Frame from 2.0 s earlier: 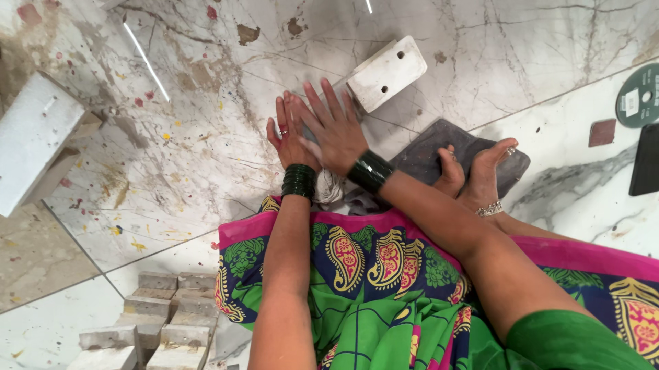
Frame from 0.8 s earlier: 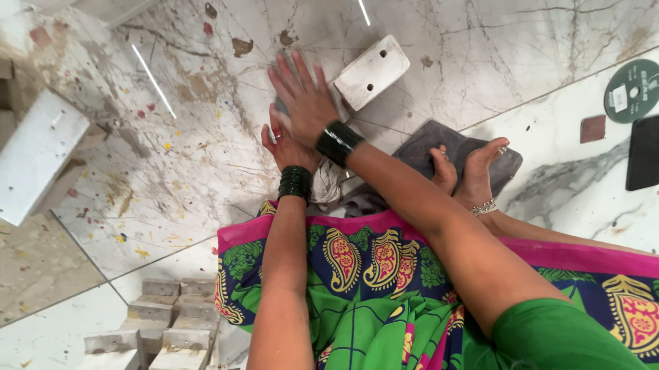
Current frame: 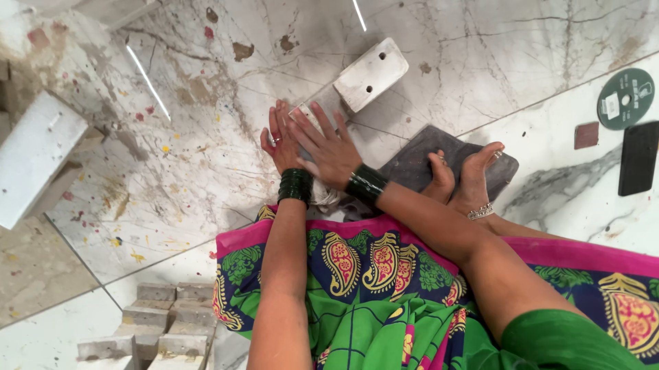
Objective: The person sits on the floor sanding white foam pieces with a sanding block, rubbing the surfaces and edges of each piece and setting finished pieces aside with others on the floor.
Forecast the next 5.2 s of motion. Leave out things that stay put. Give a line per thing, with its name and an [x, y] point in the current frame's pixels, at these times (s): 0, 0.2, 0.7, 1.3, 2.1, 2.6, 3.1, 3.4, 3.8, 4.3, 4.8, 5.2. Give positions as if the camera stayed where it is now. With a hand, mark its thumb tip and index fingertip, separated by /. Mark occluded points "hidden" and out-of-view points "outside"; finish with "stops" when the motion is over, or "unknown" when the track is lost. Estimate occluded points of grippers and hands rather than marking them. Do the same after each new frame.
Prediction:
white bracket piece with two blocks and drilled holes: [345, 95] [340, 96] [347, 95] [345, 92] [343, 87] [353, 96] [355, 99] [352, 97] [354, 96] [354, 97] [362, 105] [328, 99]
small grey sanding block: [338, 68] [352, 58] [390, 30] [376, 36] [353, 45] hidden hidden hidden hidden [384, 33] [400, 69] [391, 88]
left hand: [303, 122]/[283, 95] [331, 137]/[282, 105] [333, 138]/[281, 106] [335, 131]/[280, 99] [344, 150]/[304, 118] [430, 192]/[430, 160] [418, 161]/[405, 155] [389, 144]/[361, 152] [387, 155]/[363, 158] [337, 117]/[295, 103] [329, 113]/[300, 103] [296, 105]/[254, 93]
right hand: [296, 160]/[291, 121] [341, 107]/[341, 69] [376, 33]/outside [343, 64]/[354, 25] [330, 37]/outside [328, 73]/[327, 39] [335, 74]/[324, 58] [328, 75]/[319, 62] [337, 81]/[323, 64] [344, 45]/[350, 17] [380, 61]/[378, 45] [370, 81]/[358, 65]

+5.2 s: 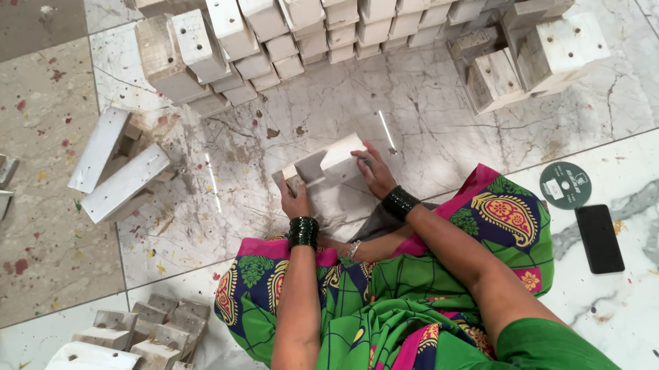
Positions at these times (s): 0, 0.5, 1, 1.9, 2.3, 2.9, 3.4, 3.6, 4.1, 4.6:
small grey sanding block: [368, 161] [379, 157] [380, 147] [374, 152] [371, 147] [369, 142] [370, 142] [366, 142] [356, 151] [363, 146]
left hand: [303, 171]/[277, 161] [304, 170]/[281, 174] [312, 175]/[278, 180] [313, 175]/[273, 166] [313, 177]/[272, 168] [313, 175]/[274, 166] [312, 174]/[273, 165] [314, 175]/[275, 166] [323, 179]/[286, 170] [325, 179]/[288, 169]
right hand: [352, 155]/[345, 145] [366, 148]/[361, 141] [367, 142]/[378, 122] [365, 137]/[364, 138] [364, 134]/[362, 136] [364, 133]/[361, 131] [363, 131]/[361, 131] [359, 134]/[359, 126] [352, 152]/[349, 139] [360, 148]/[358, 135]

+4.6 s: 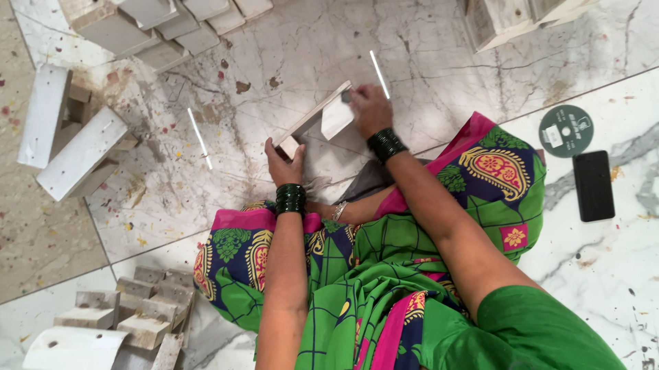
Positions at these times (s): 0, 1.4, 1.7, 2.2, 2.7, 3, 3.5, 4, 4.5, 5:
white bracket piece with two blocks and drilled holes: [314, 117] [319, 116] [317, 117] [319, 115] [279, 152] [279, 146] [270, 126] [268, 126] [274, 128] [274, 133]
small grey sanding block: [347, 97] [335, 114] [356, 92] [368, 97] [325, 131] [328, 123] [345, 102] [270, 103] [270, 106] [272, 121]
left hand: [306, 137]/[265, 127] [310, 136]/[259, 123] [310, 138]/[247, 132] [304, 144]/[261, 118] [260, 169]/[227, 132] [251, 143]/[233, 125] [266, 145]/[224, 110] [290, 139]/[240, 105] [299, 146]/[253, 107] [300, 151]/[254, 110]
right hand: [344, 99]/[341, 84] [335, 111]/[324, 101] [352, 94]/[351, 77] [356, 91]/[362, 75] [314, 131]/[308, 128] [323, 124]/[318, 116] [342, 95]/[344, 79] [268, 105]/[266, 90] [269, 109]/[270, 98] [270, 124]/[270, 113]

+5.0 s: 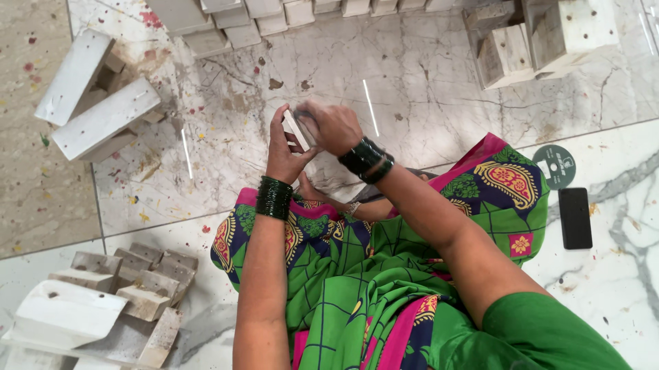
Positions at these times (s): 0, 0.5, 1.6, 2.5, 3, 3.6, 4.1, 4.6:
small grey sanding block: [303, 116] [300, 126] [310, 138] [315, 135] [319, 136] [317, 120] stops
left hand: [320, 150]/[285, 105] [318, 150]/[280, 108] [316, 150]/[276, 107] [316, 146]/[274, 105] [316, 145]/[274, 104] stops
right hand: [301, 118]/[302, 108] [299, 126]/[301, 119] [311, 135]/[308, 129] [313, 136]/[311, 129] [317, 135]/[315, 126] [316, 124]/[314, 115] stops

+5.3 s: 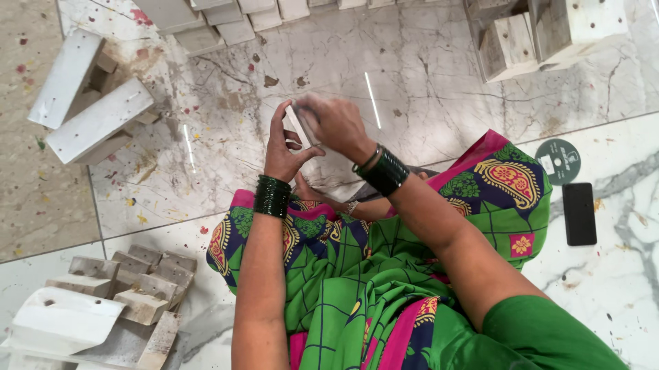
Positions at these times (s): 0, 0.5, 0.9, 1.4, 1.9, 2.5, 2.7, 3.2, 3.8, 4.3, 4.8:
white bracket piece with two blocks and drilled holes: [301, 125] [300, 124] [307, 119] [297, 115] [300, 116] [297, 115] [293, 120] [285, 122] [280, 121] [284, 123] [285, 124]
small grey sanding block: [301, 110] [305, 109] [322, 118] [320, 124] [318, 136] [322, 132] [313, 100] [318, 112] [303, 124] [305, 100] [302, 110]
left hand: [324, 154]/[287, 100] [322, 154]/[284, 101] [324, 151]/[285, 99] [315, 144]/[273, 97] [316, 145]/[274, 99] [312, 140]/[270, 97] [295, 135]/[262, 99] [274, 126]/[252, 101] [270, 125]/[245, 104] [273, 125]/[248, 102] [276, 127]/[251, 101]
right hand: [301, 109]/[300, 102] [304, 111]/[303, 103] [322, 122]/[321, 112] [320, 128]/[318, 120] [318, 137]/[316, 128] [322, 134]/[320, 122] [313, 104]/[312, 93] [318, 116]/[316, 99] [314, 126]/[310, 104] [318, 113]/[304, 95] [317, 121]/[303, 102]

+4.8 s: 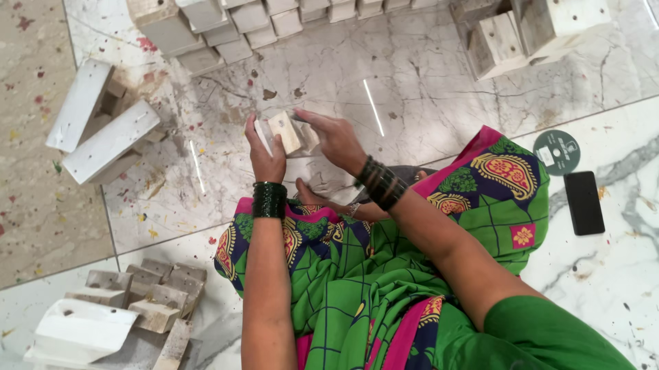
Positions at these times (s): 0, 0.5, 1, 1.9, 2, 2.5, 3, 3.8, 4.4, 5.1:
small grey sanding block: [300, 119] [310, 136] [300, 141] [298, 141] [298, 144] [290, 153] [293, 137] [295, 146] [292, 140] [300, 126]
left hand: [276, 137]/[251, 114] [273, 138]/[249, 116] [265, 140]/[243, 117] [265, 131]/[262, 117] [266, 131]/[264, 117] [274, 131]/[275, 117] [271, 131]/[271, 117] [270, 132]/[270, 121] [268, 131]/[259, 114] [262, 131]/[251, 114]
right hand: [314, 128]/[300, 111] [321, 138]/[310, 124] [314, 138]/[296, 128] [304, 153]/[291, 146] [304, 157]/[292, 151] [302, 158]/[291, 156] [302, 153]/[289, 149] [305, 154]/[292, 152] [305, 149]/[291, 142] [308, 136]/[301, 120]

